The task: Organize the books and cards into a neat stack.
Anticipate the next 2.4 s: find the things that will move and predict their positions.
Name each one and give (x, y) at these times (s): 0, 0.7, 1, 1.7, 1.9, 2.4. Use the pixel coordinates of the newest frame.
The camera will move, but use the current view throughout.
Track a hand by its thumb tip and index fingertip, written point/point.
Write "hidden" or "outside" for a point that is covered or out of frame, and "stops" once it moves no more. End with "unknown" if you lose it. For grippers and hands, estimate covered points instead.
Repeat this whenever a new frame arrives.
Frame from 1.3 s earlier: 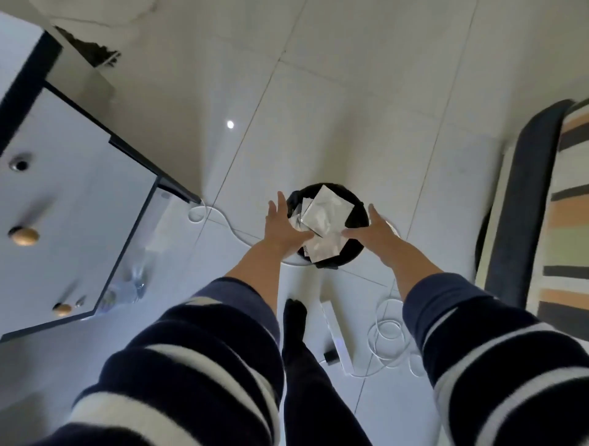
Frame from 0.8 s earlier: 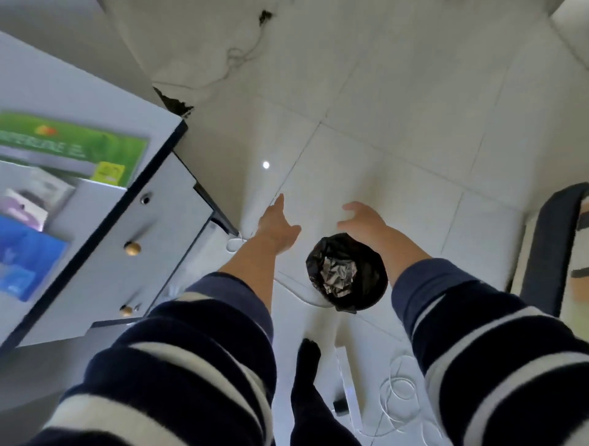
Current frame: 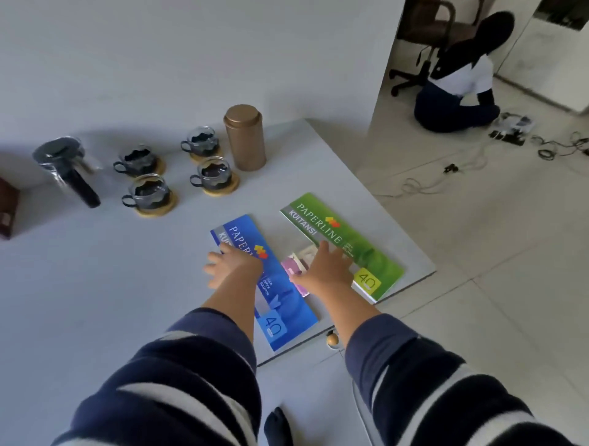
blue Paperline receipt book: (266, 284) (273, 264) (300, 209) (308, 112) (306, 105) (306, 105)
green Paperline receipt book: (343, 245) (335, 249) (349, 209) (310, 150) (305, 154) (305, 154)
small pink and white cards: (302, 267) (320, 225) (343, 180) (301, 134) (294, 136) (287, 127)
left hand: (254, 259)/(222, 251) (253, 230)/(247, 235) (269, 190)/(264, 195) (291, 133)/(291, 132) (283, 130)/(285, 148) (277, 124)/(283, 136)
right hand: (292, 275)/(324, 247) (307, 232)/(339, 217) (334, 187)/(341, 188) (297, 137)/(307, 128) (286, 136)/(294, 132) (284, 126)/(292, 133)

